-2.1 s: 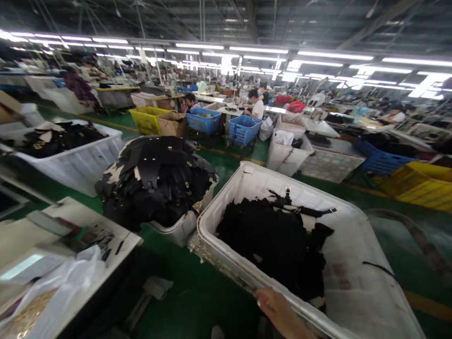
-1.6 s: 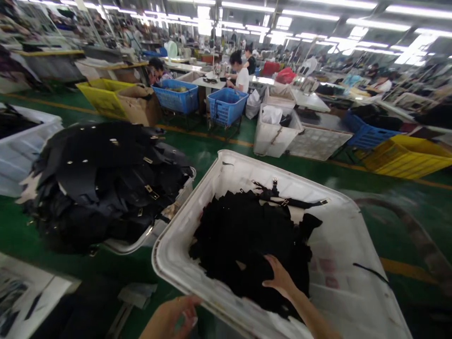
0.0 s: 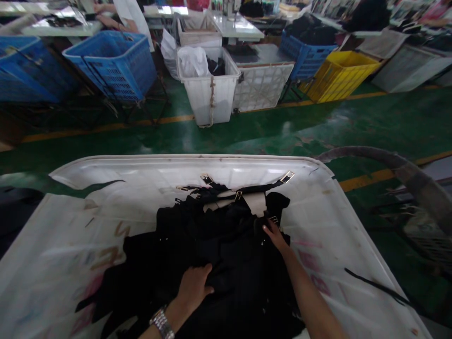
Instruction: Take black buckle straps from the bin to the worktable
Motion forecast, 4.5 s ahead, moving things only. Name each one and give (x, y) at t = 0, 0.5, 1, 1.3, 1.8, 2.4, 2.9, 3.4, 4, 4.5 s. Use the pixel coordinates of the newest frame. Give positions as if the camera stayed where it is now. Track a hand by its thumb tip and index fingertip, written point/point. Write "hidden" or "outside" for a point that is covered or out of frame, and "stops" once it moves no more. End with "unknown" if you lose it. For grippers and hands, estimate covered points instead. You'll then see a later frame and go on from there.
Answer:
bunch of black fabric pieces with buckle straps: (226, 278) (211, 288) (198, 310) outside (143, 331) outside outside outside outside outside
left hand: (208, 289)/(211, 267) (179, 255)/(183, 247) outside/(219, 316) outside (150, 281)/(156, 267) (112, 288)/(169, 261) (145, 300)/(141, 318) (119, 295)/(122, 295) (133, 331)/outside (145, 287)/(150, 268)
right hand: (264, 222)/(264, 219) (237, 254)/(241, 244) unknown

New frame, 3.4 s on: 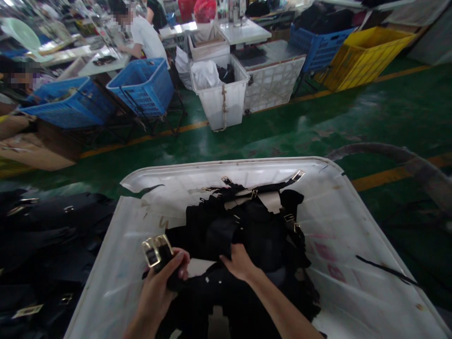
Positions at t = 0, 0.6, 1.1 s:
bunch of black fabric pieces with buckle straps: (191, 297) (193, 294) (199, 288)
left hand: (184, 253)/(183, 257) (199, 267)/(203, 276) (199, 250)/(197, 242)
right hand: (223, 254)/(221, 251) (205, 271)/(189, 275) (245, 210)/(248, 213)

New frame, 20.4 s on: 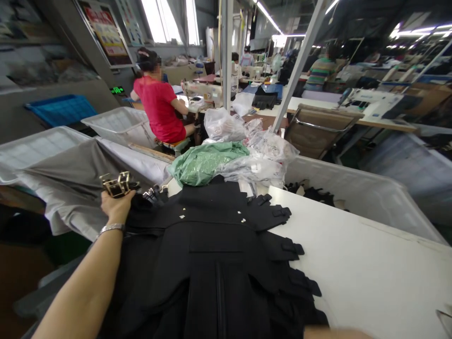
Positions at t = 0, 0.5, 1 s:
bunch of black fabric pieces with buckle straps: (208, 254) (200, 252) (188, 248)

